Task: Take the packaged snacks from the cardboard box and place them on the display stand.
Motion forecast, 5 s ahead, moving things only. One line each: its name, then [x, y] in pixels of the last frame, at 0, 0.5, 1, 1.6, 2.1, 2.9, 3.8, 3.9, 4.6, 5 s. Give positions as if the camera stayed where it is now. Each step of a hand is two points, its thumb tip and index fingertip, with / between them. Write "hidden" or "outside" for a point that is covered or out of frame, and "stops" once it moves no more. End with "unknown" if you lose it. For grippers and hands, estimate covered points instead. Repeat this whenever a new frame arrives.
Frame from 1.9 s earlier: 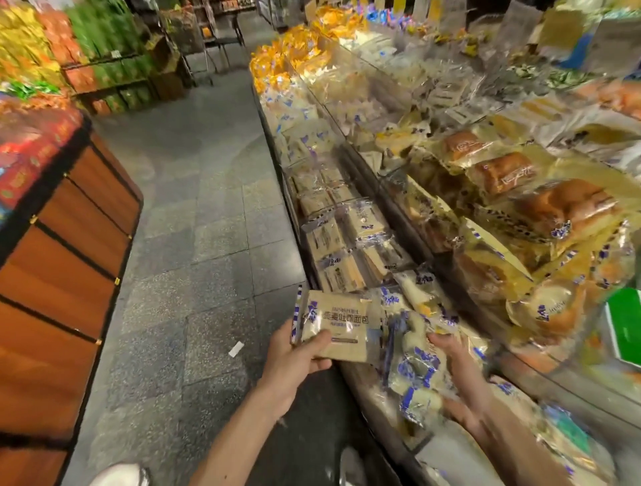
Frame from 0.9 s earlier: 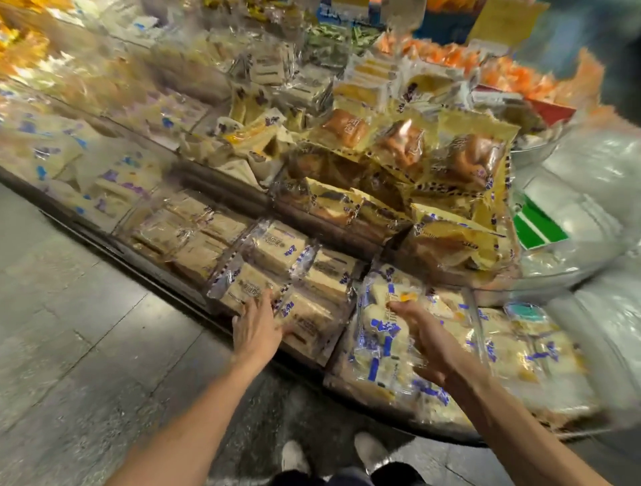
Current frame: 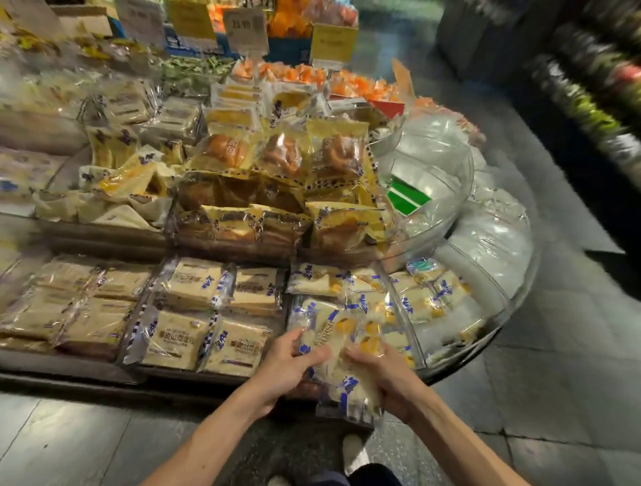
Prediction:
small white-and-blue Horsh bread packet: [325, 331] [425, 301] [443, 302] [450, 295] [450, 295] [450, 295] [450, 295] [450, 295] hidden hidden
small white-and-blue Horsh bread packet: [356, 386] [487, 321] [526, 300] [512, 295] [471, 277] [468, 279] [468, 279] [468, 279] [468, 279] hidden
small white-and-blue Horsh bread packet: hidden hidden hidden hidden [545, 274] [529, 288] [486, 294] [482, 299] [471, 309] hidden
left hand: [335, 346]/[322, 329] [414, 312]/[393, 287] [441, 333]/[433, 307] [515, 288]/[496, 296] [483, 288]/[478, 274] [486, 306]/[481, 306] [486, 296]/[472, 283] [479, 301]/[467, 289] [467, 297]/[458, 297] outside
right hand: [341, 352]/[339, 343] [476, 309]/[470, 306] [522, 283]/[505, 293] [509, 281]/[492, 280] [547, 257]/[528, 263] [536, 271]/[517, 282] [498, 292]/[494, 274] [495, 292]/[488, 278] [479, 305]/[475, 292] outside

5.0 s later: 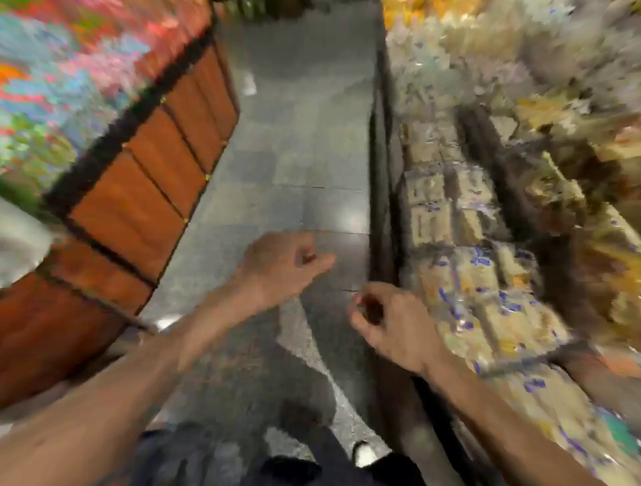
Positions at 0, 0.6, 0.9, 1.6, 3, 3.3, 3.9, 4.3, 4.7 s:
left hand: [334, 254]/[302, 271] outside outside outside unknown
right hand: [347, 308]/[357, 312] outside outside outside outside unknown

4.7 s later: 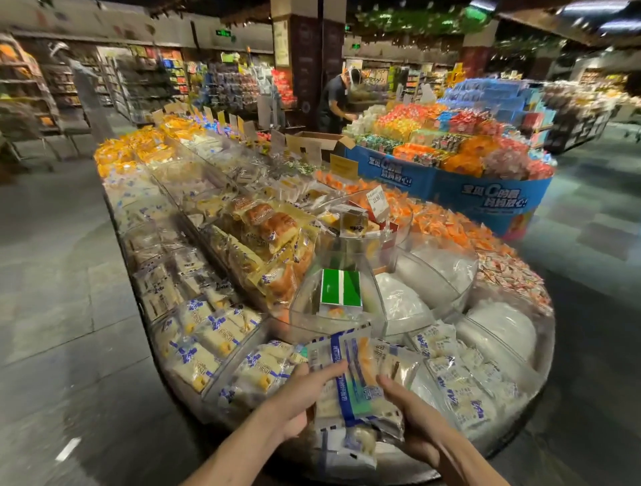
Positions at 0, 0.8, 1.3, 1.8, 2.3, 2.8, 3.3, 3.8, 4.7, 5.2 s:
toast packet with blue-striped back: [348, 379] [336, 357] [354, 346] [358, 371] [362, 361] stops
square toast packet with blue trim: [399, 386] [413, 362] [463, 376] [447, 367] [428, 365] [411, 376] [402, 381] [389, 363] stops
narrow cake stick packet: [356, 446] [407, 397] [447, 402] [444, 396] [432, 396] [420, 410] [437, 399] [467, 370] [470, 378] [462, 376]
small white-and-blue Horsh bread packet: hidden hidden hidden hidden hidden hidden [432, 341] [460, 320] [464, 327] [459, 330]
left hand: [354, 359]/[328, 354] [334, 357]/[343, 361] [352, 343]/[349, 335] [362, 443]/[364, 403] [352, 374]/[364, 355] [408, 363]/[394, 359] [398, 366]/[411, 378] [400, 363]/[394, 370] [406, 361]/[406, 381] [364, 369]/[366, 384]
right hand: [373, 380]/[359, 386] [405, 362]/[394, 369] [460, 371]/[442, 378] [439, 361]/[432, 374] [424, 361]/[419, 373] [409, 365]/[402, 373] [440, 376]/[413, 384] [454, 350]/[446, 355] [460, 353]/[456, 367] [452, 356]/[443, 358]

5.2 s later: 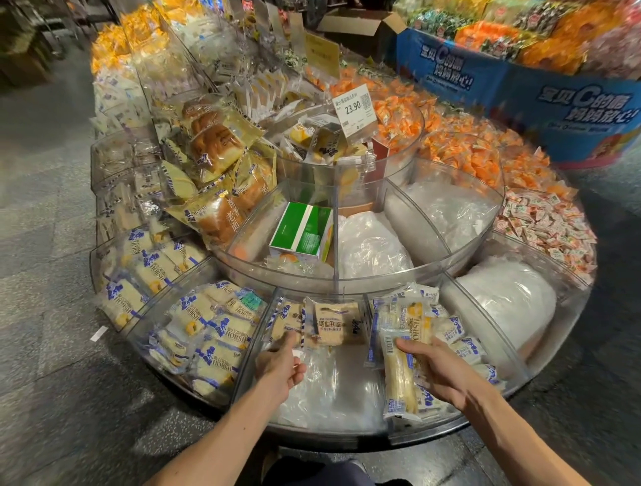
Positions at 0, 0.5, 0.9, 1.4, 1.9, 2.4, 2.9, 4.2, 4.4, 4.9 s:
toast packet with blue-striped back: [288, 323] [306, 306] [299, 329] [295, 324] [304, 319] stops
narrow cake stick packet: [400, 373] [384, 372] [376, 372] [369, 367] [364, 360] [401, 336] [404, 322] hidden hidden hidden
small white-and-blue Horsh bread packet: [403, 321] [387, 321] [379, 321] [375, 318] [380, 318] [437, 319] [487, 351] [219, 331] [191, 315] [212, 293]
small white-and-blue Horsh bread packet: hidden hidden hidden hidden hidden hidden [527, 366] [245, 324] [222, 313] [233, 326]
left hand: [297, 333]/[297, 348] [296, 332]/[299, 319] [297, 357]/[299, 340] [287, 330]/[295, 334] [360, 342]/[340, 334] [397, 350]/[391, 324] [407, 314]/[407, 304] [214, 318]/[204, 323] [181, 315]/[181, 319] [208, 291]/[210, 293]
right hand: [391, 348]/[387, 342] [378, 350]/[370, 346] [364, 345]/[361, 343] [370, 339]/[360, 332] [359, 332]/[360, 334] [430, 322]/[414, 327] [504, 350]/[483, 347] [240, 330]/[243, 330] [219, 320]/[221, 322] [237, 323]/[240, 328]

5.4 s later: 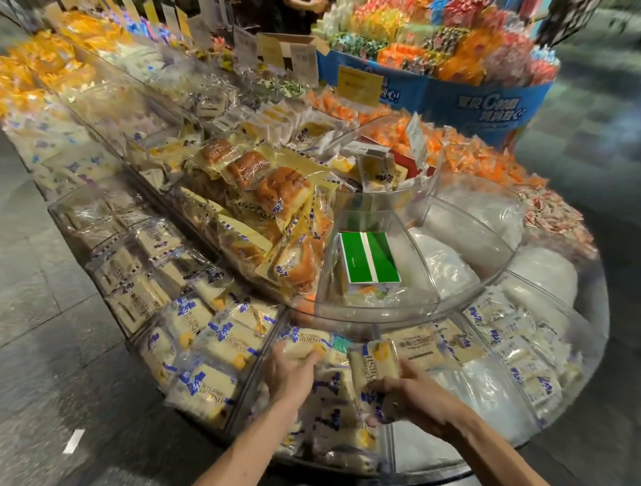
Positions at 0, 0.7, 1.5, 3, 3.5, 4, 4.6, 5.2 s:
small white-and-blue Horsh bread packet: [376, 376] [344, 344] [340, 353] hidden hidden hidden hidden hidden
left hand: [320, 347]/[292, 342] [329, 333]/[318, 333] [261, 335]/[266, 345] unknown
right hand: [373, 395]/[370, 370] [351, 362]/[353, 348] [277, 385]/[292, 379] unknown

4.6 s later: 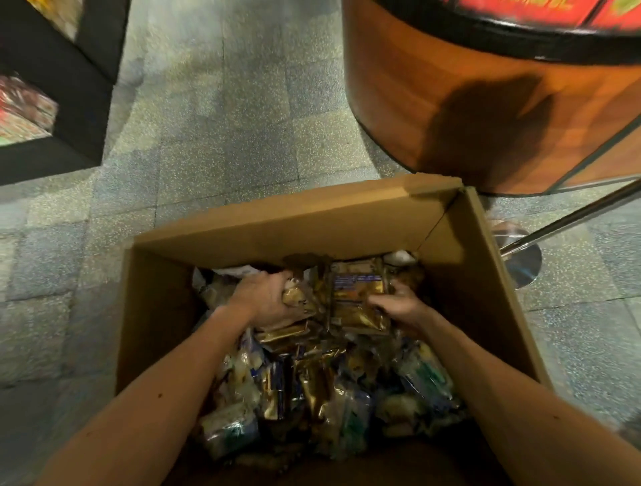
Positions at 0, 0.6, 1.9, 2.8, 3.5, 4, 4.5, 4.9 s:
right hand: [366, 307]/[369, 298] outside unknown

